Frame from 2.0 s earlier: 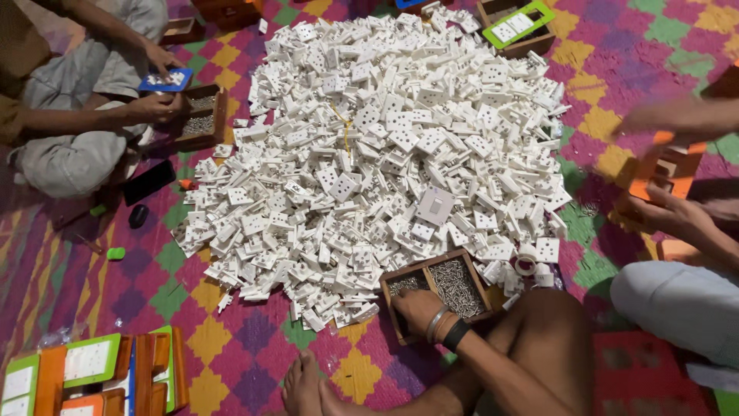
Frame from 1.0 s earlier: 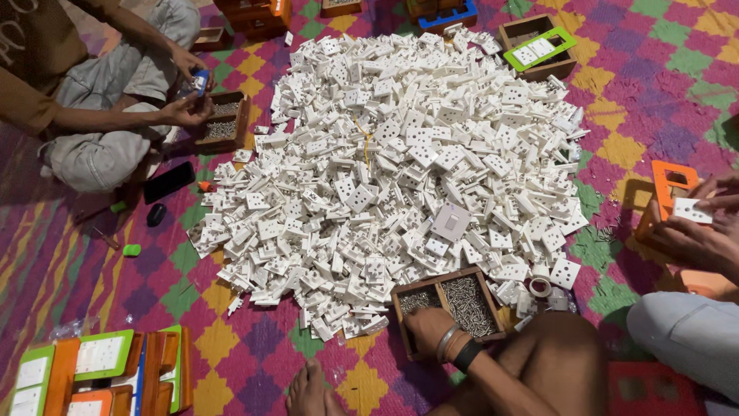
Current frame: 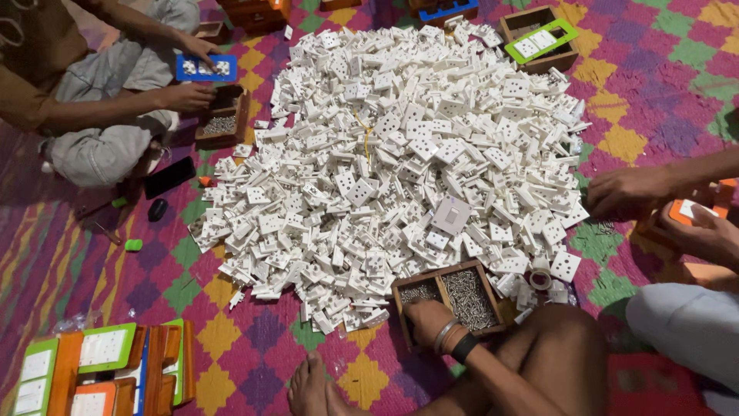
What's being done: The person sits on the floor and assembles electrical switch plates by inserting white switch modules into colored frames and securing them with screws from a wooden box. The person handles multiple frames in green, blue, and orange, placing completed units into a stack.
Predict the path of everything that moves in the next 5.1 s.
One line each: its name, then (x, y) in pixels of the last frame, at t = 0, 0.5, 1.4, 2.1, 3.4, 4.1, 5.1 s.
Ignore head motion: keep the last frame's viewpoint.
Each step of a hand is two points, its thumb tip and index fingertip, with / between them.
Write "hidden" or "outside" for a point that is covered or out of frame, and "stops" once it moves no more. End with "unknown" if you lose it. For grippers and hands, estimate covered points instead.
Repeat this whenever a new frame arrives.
stack of colored frames: (445, 9) (445, 9) hidden hidden hidden hidden (398, 36)
left hand: (326, 360)/(311, 340) (315, 340)/(308, 340) (309, 328)/(304, 334) (291, 411)/(300, 401) (284, 317)/(291, 296) (333, 39)/(341, 51) (349, 22)/(366, 23)
right hand: (414, 330)/(409, 317) (418, 323)/(415, 297) (404, 314)/(404, 298) (405, 310)/(401, 292) (393, 289)/(391, 279) (471, 8)/(460, 23) outside/(429, 3)

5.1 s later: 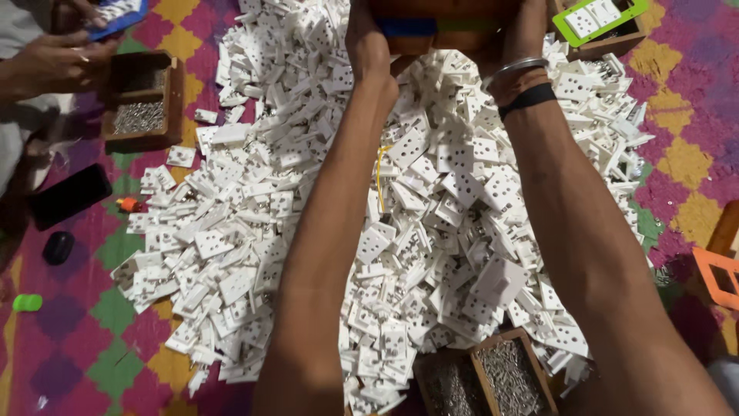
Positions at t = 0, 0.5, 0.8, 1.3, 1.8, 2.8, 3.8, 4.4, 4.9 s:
blue three-slot switch frame: hidden hidden hidden (223, 331) outside outside outside outside outside
stack of colored frames: (445, 25) (412, 91) (323, 225) outside outside outside stops
wooden switchboard base: hidden hidden hidden (238, 352) outside outside outside outside outside
left hand: outside (319, 57)/(348, 48) unknown

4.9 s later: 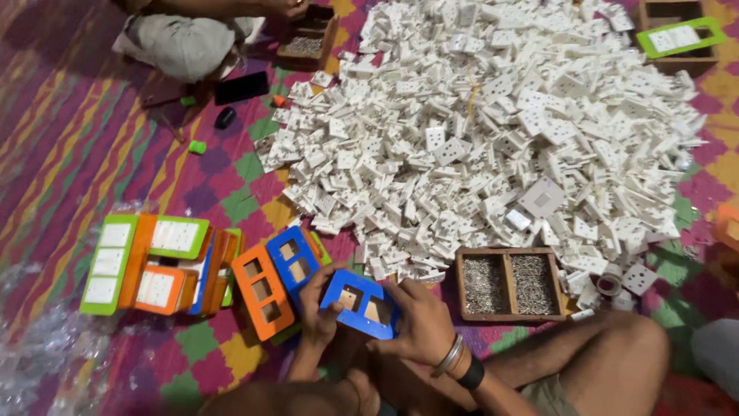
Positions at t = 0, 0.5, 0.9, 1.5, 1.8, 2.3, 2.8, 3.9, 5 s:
blue three-slot switch frame: (361, 304) (354, 316) (354, 311) (399, 314) (405, 311) (386, 305) (405, 276) (384, 227) (480, 241)
wooden switchboard base: (363, 310) (339, 317) (311, 311) (270, 282) (277, 276) stops
white socket module: hidden hidden hidden hidden hidden hidden (453, 263) (357, 232) (458, 256)
left hand: (335, 306)/(341, 266) (356, 316)/(343, 276) (320, 300)/(316, 274) (311, 306)/(305, 291) (382, 309)/(398, 299) (349, 302)/(373, 289) (376, 275)/(400, 269) (364, 234)/(364, 222) (459, 248)/(464, 231)
right hand: (375, 349)/(390, 284) (367, 353)/(371, 290) (366, 344)/(380, 287) (410, 343)/(416, 290) (405, 343)/(404, 285) (430, 248)/(447, 224) (455, 270)/(455, 263) (462, 261)/(468, 253) (485, 284)/(491, 282)

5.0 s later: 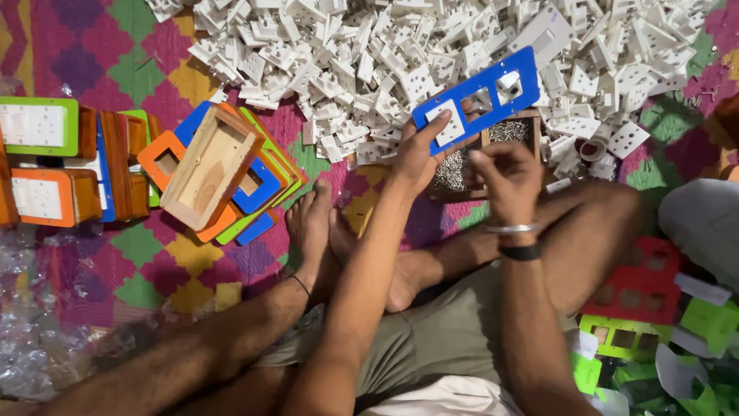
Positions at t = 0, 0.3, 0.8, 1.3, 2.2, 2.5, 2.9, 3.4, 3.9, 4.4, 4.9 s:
blue three-slot switch frame: (477, 101) (481, 110) (484, 116) (448, 95) (468, 111) (478, 120) (496, 132) (498, 133) (483, 113) (509, 136) (452, 72)
white socket module: (445, 122) (451, 129) (455, 134) (424, 116) (438, 127) (449, 133) (462, 139) (467, 139) (449, 129) (478, 153) (417, 96)
left hand: (447, 113)/(454, 90) (454, 123)/(463, 106) (454, 122)/(468, 113) (414, 103)/(425, 93) (419, 103)/(444, 95) (436, 111)/(457, 102) (455, 131)/(474, 115) (461, 138)/(478, 126) (434, 116)/(457, 105) (459, 166)/(489, 151) (416, 112)/(407, 90)
right hand: (475, 154)/(482, 152) (463, 153)/(461, 145) (459, 152)/(463, 151) (499, 156)/(502, 154) (514, 158)/(516, 153) (477, 154)/(488, 142) (473, 141)/(470, 134) (475, 147)/(477, 153) (514, 137)/(503, 146) (533, 124)/(531, 130) (455, 163)/(460, 158)

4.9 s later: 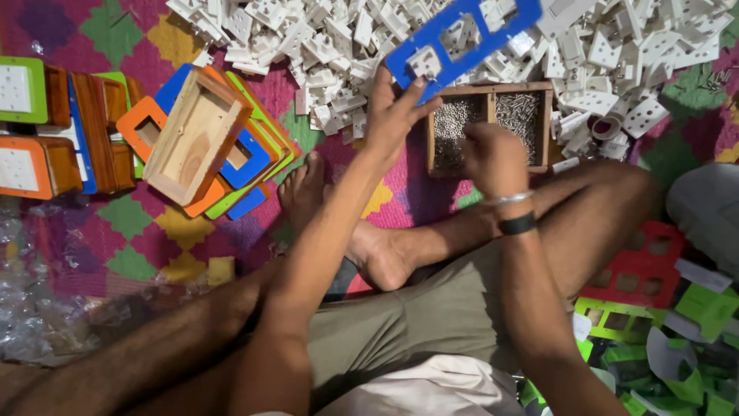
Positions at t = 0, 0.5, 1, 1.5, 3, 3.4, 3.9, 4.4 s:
blue three-slot switch frame: (464, 37) (475, 47) (484, 58) (487, 63) (487, 57) (489, 58) (472, 56) (478, 64)
white socket module: (424, 64) (437, 71) (453, 87) (457, 92) (456, 89) (458, 89) (442, 83) (450, 88)
left hand: (422, 82)/(413, 55) (435, 91)/(425, 63) (452, 104)/(441, 80) (456, 110)/(445, 82) (455, 106)/(442, 86) (456, 108)/(443, 86) (444, 103)/(429, 77) (447, 104)/(436, 72)
right hand: (462, 140)/(467, 134) (449, 147)/(445, 145) (471, 107)/(471, 104) (471, 107)/(470, 108) (461, 128)/(473, 110) (459, 130)/(471, 110) (467, 132)/(472, 129) (456, 144)/(454, 138)

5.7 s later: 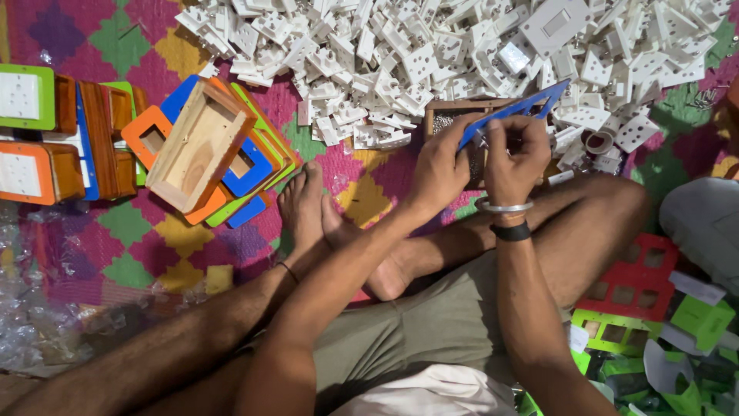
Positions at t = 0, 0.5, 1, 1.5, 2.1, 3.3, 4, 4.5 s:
blue three-slot switch frame: (514, 113) (519, 115) (503, 100) (393, 46) (479, 102) (462, 109) (452, 94) (471, 115)
white socket module: (478, 135) (489, 132) (460, 140) (371, 94) (438, 134) (429, 131) (418, 120) (432, 135)
white switch module: hidden hidden hidden hidden (472, 114) (443, 119) (434, 107) (449, 123)
white switch module: hidden hidden hidden hidden hidden hidden (482, 78) (464, 117)
left hand: (466, 146)/(478, 114) (471, 150)/(483, 119) (462, 167)/(455, 88) (393, 98)/(348, 43) (433, 147)/(440, 76) (432, 148)/(431, 85) (423, 140)/(416, 71) (428, 157)/(442, 86)
right hand: (499, 120)/(504, 126) (503, 122)/(522, 125) (496, 119)/(500, 125) outside (473, 128)/(486, 102) outside (495, 89)/(504, 72) (467, 109)/(464, 94)

